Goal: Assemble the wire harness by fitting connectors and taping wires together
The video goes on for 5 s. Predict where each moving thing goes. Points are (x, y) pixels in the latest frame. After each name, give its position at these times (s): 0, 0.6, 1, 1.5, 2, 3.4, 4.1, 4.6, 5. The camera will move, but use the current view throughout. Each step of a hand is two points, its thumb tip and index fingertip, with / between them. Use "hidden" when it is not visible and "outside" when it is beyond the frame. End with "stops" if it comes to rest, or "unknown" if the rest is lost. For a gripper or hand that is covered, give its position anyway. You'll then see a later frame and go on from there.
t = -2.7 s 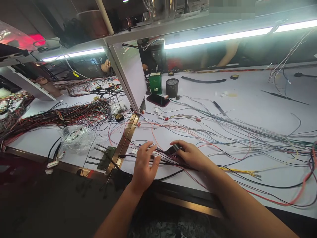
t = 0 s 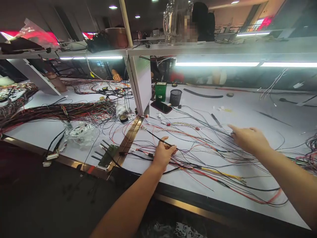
multicolored wire harness: (191, 165) (187, 164) (189, 166) (187, 164) (189, 164) (190, 167) (185, 168) (178, 170) (168, 174)
left hand: (177, 146)/(168, 137) (170, 144)/(172, 144) (161, 169)/(160, 173) (159, 158)/(161, 158) (163, 160)/(166, 161) (160, 162)/(165, 163) (160, 162)/(164, 163) (166, 181)/(166, 167) (163, 180)/(164, 172)
right hand: (231, 131)/(228, 126) (179, 152)/(172, 142) (178, 165)/(167, 159) (199, 149)/(197, 142) (222, 148)/(220, 141) (229, 166)/(215, 160) (190, 174)/(184, 168) (185, 174)/(183, 173) (170, 167)/(165, 168)

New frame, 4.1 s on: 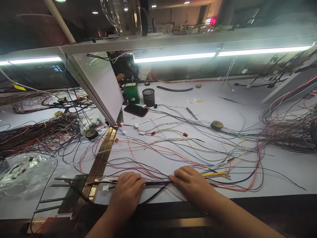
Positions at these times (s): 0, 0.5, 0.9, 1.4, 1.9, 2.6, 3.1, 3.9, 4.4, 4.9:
multicolored wire harness: (171, 180) (163, 186) (154, 193) (154, 192) (156, 193) (169, 192) (180, 185) (182, 183) (182, 183) (178, 182)
left hand: (141, 183)/(146, 181) (151, 205)/(149, 186) (148, 205)/(149, 193) (146, 197)/(147, 194) (111, 211)/(108, 185) (110, 203)/(117, 184) (166, 191)/(167, 187) (165, 190)/(167, 186) (165, 190)/(171, 188) (165, 187)/(168, 182)
right hand: (177, 185)/(170, 179) (171, 188)/(169, 187) (155, 182)/(149, 186) (153, 192)/(146, 187) (157, 197)/(150, 193) (155, 195)/(149, 193) (207, 208)/(197, 198) (204, 206)/(193, 200) (210, 186)/(201, 174) (207, 197)/(194, 196)

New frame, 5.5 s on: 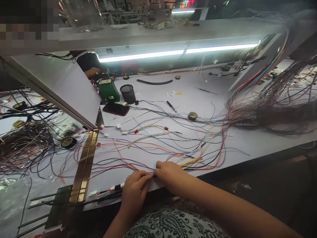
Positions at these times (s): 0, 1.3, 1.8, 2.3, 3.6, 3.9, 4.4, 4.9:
multicolored wire harness: (161, 171) (159, 174) (161, 175) (139, 185) (153, 180) (153, 180) (153, 180) (150, 181)
left hand: (149, 180)/(153, 177) (135, 186)/(137, 182) (145, 188)/(151, 182) (120, 196)/(125, 172) (55, 169)/(50, 179) (131, 188)/(135, 171) (130, 192)/(132, 179) (125, 189)/(124, 179)
right hand: (162, 179)/(159, 178) (185, 172)/(185, 175) unknown

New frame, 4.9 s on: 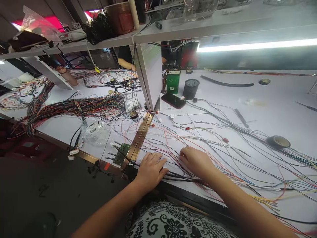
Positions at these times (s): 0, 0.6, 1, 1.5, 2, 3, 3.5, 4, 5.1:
multicolored wire harness: (196, 179) (197, 180) (196, 181) (197, 181) (199, 180) (196, 180) (198, 180) (197, 182) (207, 185)
left hand: (168, 170)/(168, 162) (168, 171)/(167, 163) (168, 172)/(168, 164) (152, 152)/(154, 149) (150, 148)/(151, 151) (149, 153)/(149, 155) (189, 175)/(190, 168) (186, 173)/(183, 168) (192, 182)/(199, 187)
right hand: (182, 155)/(182, 158) (172, 149)/(173, 153) (183, 158)/(182, 162) (190, 156)/(189, 157) (191, 156)/(190, 155) (187, 161)/(185, 160) (203, 159)/(202, 158) (189, 167)/(186, 165) outside

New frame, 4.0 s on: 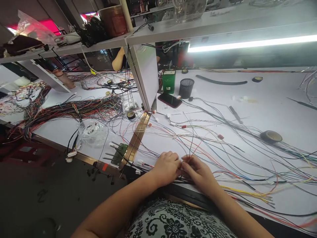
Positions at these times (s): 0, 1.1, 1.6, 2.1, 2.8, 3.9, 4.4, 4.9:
multicolored wire harness: (193, 178) (204, 181) (204, 181) (207, 182) (204, 182) (207, 183) (201, 182) (201, 181)
left hand: (183, 170)/(180, 166) (189, 179)/(196, 183) (195, 194)/(198, 193) (189, 182)/(199, 175) (197, 132)/(200, 134) (154, 136)/(156, 140) (109, 116)/(111, 123) (144, 133)/(143, 135)
right hand: (185, 164)/(182, 162) outside unknown

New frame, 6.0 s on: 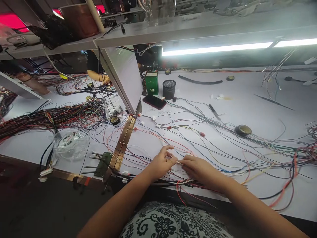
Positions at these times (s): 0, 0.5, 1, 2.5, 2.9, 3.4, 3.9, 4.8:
multicolored wire harness: (187, 182) (188, 181) (190, 180) (189, 182) (188, 181) (190, 182) (187, 185) (194, 187)
left hand: (177, 159)/(174, 150) (183, 162)/(183, 166) (180, 171)/(183, 169) (181, 171)/(182, 169) (181, 164)/(182, 156) (176, 172)/(181, 171) (167, 184)/(174, 184) (186, 200)/(189, 202)
right hand: (185, 167)/(177, 165) (188, 172)/(181, 166) (199, 157)/(197, 157) (202, 166)/(198, 160) (205, 162)/(200, 156) (221, 186)/(209, 176) (210, 194)/(208, 198) (219, 202)/(209, 193)

